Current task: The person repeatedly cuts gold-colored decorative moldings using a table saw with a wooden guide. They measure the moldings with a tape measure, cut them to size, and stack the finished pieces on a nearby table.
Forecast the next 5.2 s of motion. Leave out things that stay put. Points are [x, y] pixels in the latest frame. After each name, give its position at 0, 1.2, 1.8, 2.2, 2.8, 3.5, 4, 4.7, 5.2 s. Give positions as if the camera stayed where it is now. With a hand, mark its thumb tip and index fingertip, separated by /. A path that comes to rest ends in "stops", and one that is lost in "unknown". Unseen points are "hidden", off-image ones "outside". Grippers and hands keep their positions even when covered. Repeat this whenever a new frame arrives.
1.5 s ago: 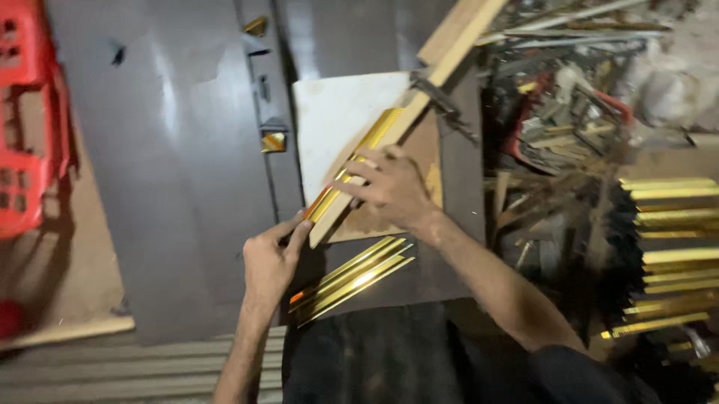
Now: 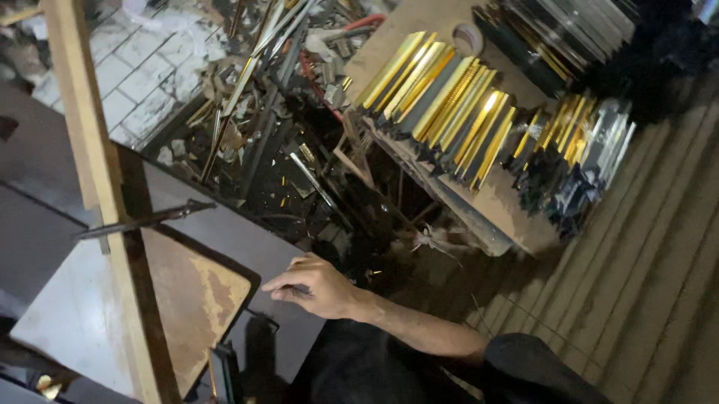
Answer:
large bundle of gold and black moldings: [436, 107] [436, 107] [438, 119] [428, 116] [435, 122] [426, 122] [427, 104] stops
small bunch of cut gold moldings: [225, 375] [394, 91] [395, 81] hidden hidden hidden hidden hidden hidden
left hand: [248, 373]/[221, 369] [383, 127]/[373, 100] [403, 84]/[373, 58] [395, 90]/[366, 70] [403, 93]/[369, 74] [393, 83]/[366, 62] [372, 51]/[353, 46] [344, 91]/[325, 62] [321, 113]/[305, 88]
right hand: [273, 300]/[265, 289] [496, 172]/[493, 170] [458, 167]/[486, 181] [442, 152]/[463, 160] [459, 158]/[476, 159] [456, 167]/[477, 169] [527, 133]/[515, 126] [415, 21]/[403, 26] [470, 63]/[442, 54]

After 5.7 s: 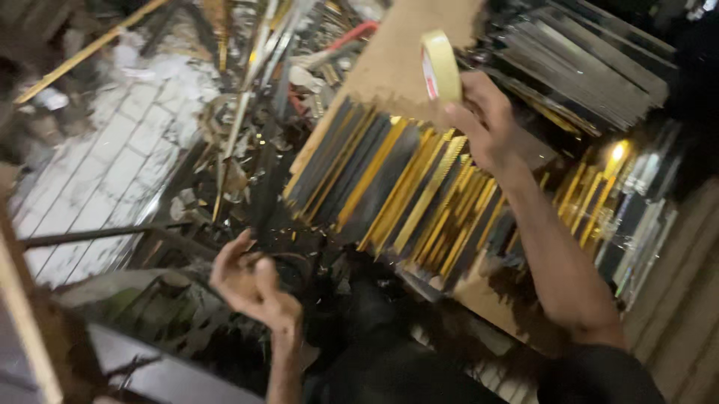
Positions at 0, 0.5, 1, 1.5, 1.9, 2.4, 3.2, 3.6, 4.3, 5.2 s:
roll of clear tape: [440, 70] outside outside outside outside [386, 292] [461, 288] [459, 291] [456, 297] [447, 309]
large bundle of gold and black moldings: [395, 191] [395, 191] [395, 191] [395, 191] [395, 191] [395, 191] [395, 191] [391, 191] [425, 200] [428, 213]
left hand: [263, 255]/[230, 242] outside/[176, 350] outside outside [256, 380]/[255, 372] [322, 244]/[320, 240] [325, 139]/[316, 119] [347, 144]/[333, 134] [409, 175]/[392, 171] [395, 196]/[382, 209]
right hand: [448, 105]/[439, 85] [278, 394]/[255, 372] outside outside outside [384, 313]/[385, 280] [460, 267]/[465, 269] [439, 263]/[443, 266] [454, 262]/[440, 270] [470, 248]/[435, 259]

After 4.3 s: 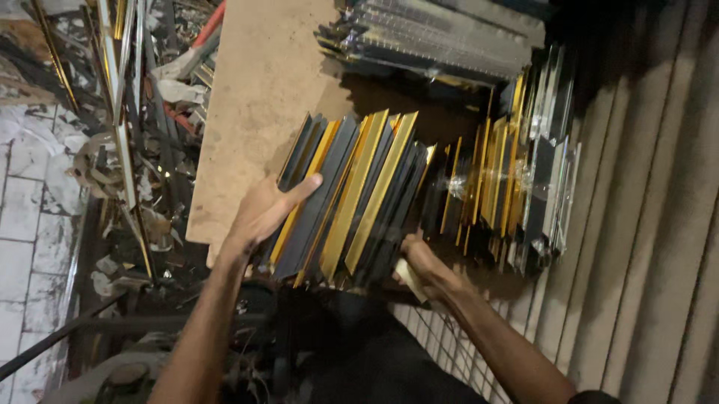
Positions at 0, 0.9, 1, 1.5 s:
roll of clear tape: [411, 278] [408, 293] [412, 292] [429, 292]
large bundle of gold and black moldings: [346, 200] [356, 208] [355, 209] [373, 220]
left hand: [317, 182]/[302, 176] [314, 204]/[310, 216] [313, 207]/[314, 219] [324, 230]/[332, 230]
right hand: [400, 240]/[389, 254] [410, 223]/[382, 240] [410, 221]/[380, 237] [428, 222]/[398, 248]

